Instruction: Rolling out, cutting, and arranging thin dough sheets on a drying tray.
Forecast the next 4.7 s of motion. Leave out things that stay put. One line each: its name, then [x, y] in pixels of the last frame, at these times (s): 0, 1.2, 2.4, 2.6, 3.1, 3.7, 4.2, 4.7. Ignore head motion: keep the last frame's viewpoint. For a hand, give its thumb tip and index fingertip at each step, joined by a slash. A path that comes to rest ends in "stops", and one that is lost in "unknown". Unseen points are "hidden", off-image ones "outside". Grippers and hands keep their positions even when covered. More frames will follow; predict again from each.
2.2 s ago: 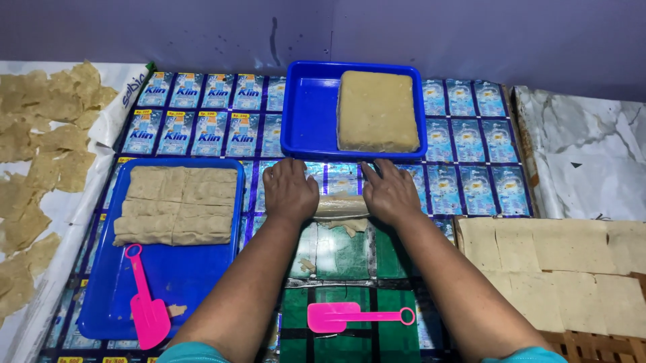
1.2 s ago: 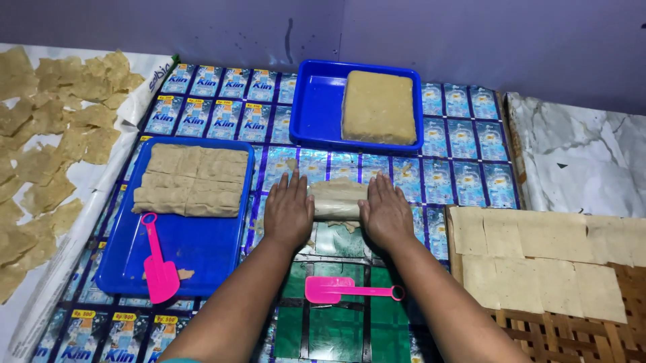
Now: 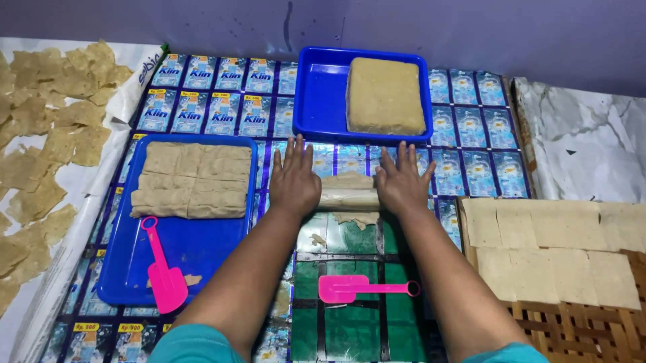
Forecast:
plastic-wrapped rolling pin: [349, 199] [342, 195] [336, 218] [335, 223] [338, 190] [335, 219] [337, 182] [328, 210]
left hand: [311, 174]/[309, 148] [306, 164]/[297, 140] [305, 206]/[298, 183] [306, 214]/[299, 188] [302, 154]/[292, 128] [307, 221]/[298, 195] [300, 140]/[285, 112] [305, 208]/[298, 185]
right hand: [379, 168]/[384, 151] [369, 162]/[378, 139] [364, 210]/[381, 186] [363, 219]/[383, 191] [359, 153]/[369, 128] [359, 224]/[377, 193] [357, 143]/[366, 116] [353, 213]/[366, 184]

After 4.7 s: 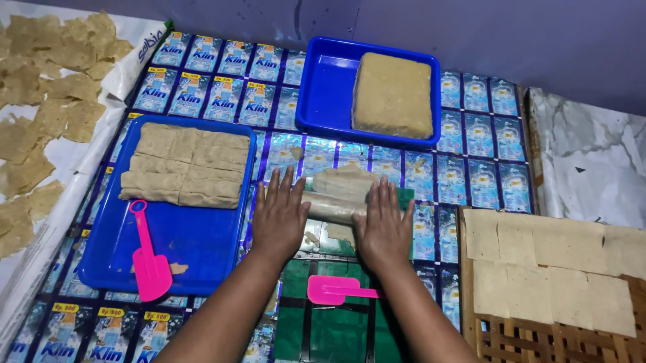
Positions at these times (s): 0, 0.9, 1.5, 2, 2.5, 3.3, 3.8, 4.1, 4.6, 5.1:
plastic-wrapped rolling pin: [331, 209] [286, 209] [288, 212] [287, 211] [287, 209] [284, 211] [283, 210] [284, 203] [288, 200] [289, 209]
pink plastic spatula: [346, 290] [347, 282] [381, 261] [381, 240] [382, 213] [340, 235] [332, 227] [332, 207] [336, 179] [405, 191]
left hand: [308, 204]/[302, 179] [289, 260]/[276, 232] [295, 269]/[293, 242] [295, 266]/[295, 241] [296, 267]/[293, 239] [294, 269]/[291, 240] [294, 265]/[293, 240] [294, 265]/[291, 235] [298, 262]/[295, 231] [298, 269]/[296, 239]
right hand: [357, 215]/[373, 186] [355, 300]/[362, 301] [381, 275]/[389, 278] [379, 255]/[385, 256] [381, 226]/[389, 228] [340, 249]/[350, 247] [329, 242]/[338, 238] [331, 223]/[341, 221] [334, 188]/[341, 190] [415, 200]/[418, 198]

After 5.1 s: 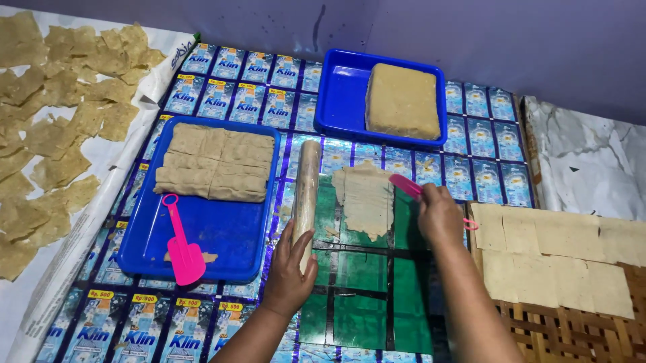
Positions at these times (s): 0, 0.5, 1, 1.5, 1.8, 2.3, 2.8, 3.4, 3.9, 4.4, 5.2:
pink plastic spatula: [412, 189] [419, 184] [405, 179] [384, 177] [366, 174] [407, 195] [415, 214] [380, 209] [401, 207] [405, 229] [410, 222]
right hand: [421, 197]/[424, 195] [433, 186]/[430, 183] [418, 181]/[417, 177] [396, 178]/[393, 175] [377, 177]/[376, 173] [416, 199]/[417, 194] [426, 217]/[428, 221] [392, 216]/[393, 215] [416, 232]/[407, 211] [413, 241]/[410, 236] [418, 236]/[416, 238]

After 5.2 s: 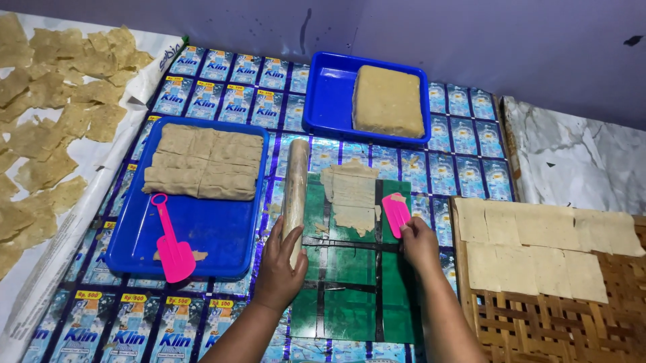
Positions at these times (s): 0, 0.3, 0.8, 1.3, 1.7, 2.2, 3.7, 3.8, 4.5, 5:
plastic-wrapped rolling pin: [295, 200] [298, 207] [296, 216] [302, 214] [318, 208] [318, 178] stops
pink plastic spatula: [398, 216] [392, 225] [333, 240] [369, 263] [390, 205] [388, 201] [379, 216] [378, 217] [383, 213] [376, 207]
ragged dough scrap: [355, 218] [355, 218] [343, 222] [348, 227] stops
left hand: [303, 254]/[301, 227] [304, 255]/[302, 228] [306, 256]/[306, 227] [315, 265]/[319, 248] [323, 243]/[320, 240] [351, 202]/[355, 192] [302, 162]/[335, 180] [302, 162]/[334, 180] [305, 165]/[325, 180] [306, 169]/[325, 180]
right hand: [406, 229]/[404, 231] [398, 238]/[401, 237] [340, 267]/[338, 241] [390, 282]/[385, 281] [384, 214]/[385, 224] [379, 212]/[378, 224] [387, 238]/[395, 230] [388, 239]/[399, 224] [397, 236]/[400, 229] [375, 220]/[373, 228]

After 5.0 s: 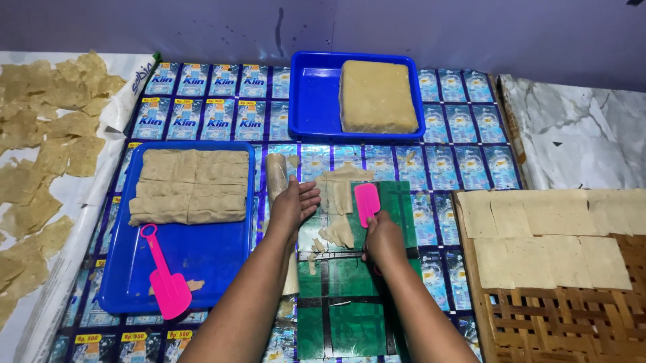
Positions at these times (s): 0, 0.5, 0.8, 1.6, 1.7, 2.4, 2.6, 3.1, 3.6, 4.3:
pink plastic spatula: [368, 206] [357, 206] [352, 207] [356, 203] [368, 209] stops
thin rolled dough sheet: [340, 197] [344, 198] [339, 195] [326, 204] [328, 207] [370, 231] [383, 235] [483, 267] [626, 299] outside
left hand: [290, 176]/[313, 184] [285, 177]/[310, 184] [287, 177]/[311, 184] [292, 189]/[324, 183] [292, 189]/[325, 183] [343, 199]/[374, 205] [343, 205]/[376, 215] [393, 241]/[398, 244] [419, 279]/[420, 265] [413, 279]/[414, 262]
right hand: [368, 220]/[367, 229] [359, 217]/[356, 227] [359, 216]/[355, 225] [362, 229]/[372, 222] [371, 232]/[382, 224] [377, 222]/[379, 217] [399, 230]/[398, 227] [500, 263]/[499, 258] outside outside

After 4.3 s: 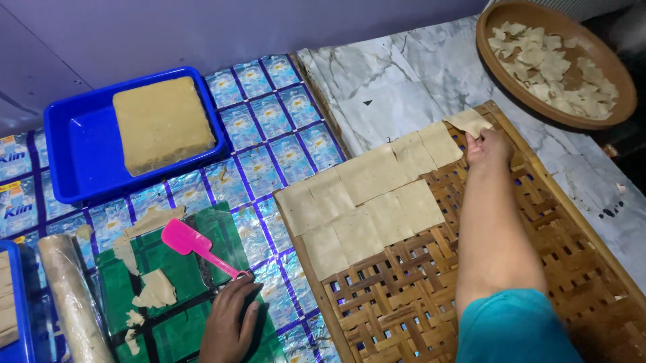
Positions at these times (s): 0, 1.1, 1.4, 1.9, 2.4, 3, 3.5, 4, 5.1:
pink plastic spatula: [197, 247] [197, 247] [197, 247] [213, 249] [230, 242] [214, 204] [196, 236] [195, 261] [213, 243]
thin rolled dough sheet: [469, 123] [467, 135] [463, 139] [463, 139] [463, 139] hidden hidden hidden hidden
strip of dough trimming: [149, 221] [149, 221] [149, 221] [149, 221] [149, 221] [156, 218] [145, 262] [144, 266] [161, 252]
left hand: [258, 306]/[258, 287] [257, 307]/[260, 290] [257, 311]/[260, 292] [218, 298]/[234, 289] [161, 338]/[153, 317] [130, 248]/[132, 222] [150, 259]/[154, 253] [139, 282]/[140, 251] [123, 258]/[132, 233]
right hand: [485, 130]/[485, 130] [493, 154]/[487, 147] [485, 175]/[487, 169] [263, 272]/[256, 265] [252, 266]/[250, 254] [226, 223]/[227, 221] [215, 242]/[214, 237] [235, 276]/[217, 266] [233, 271]/[233, 272]

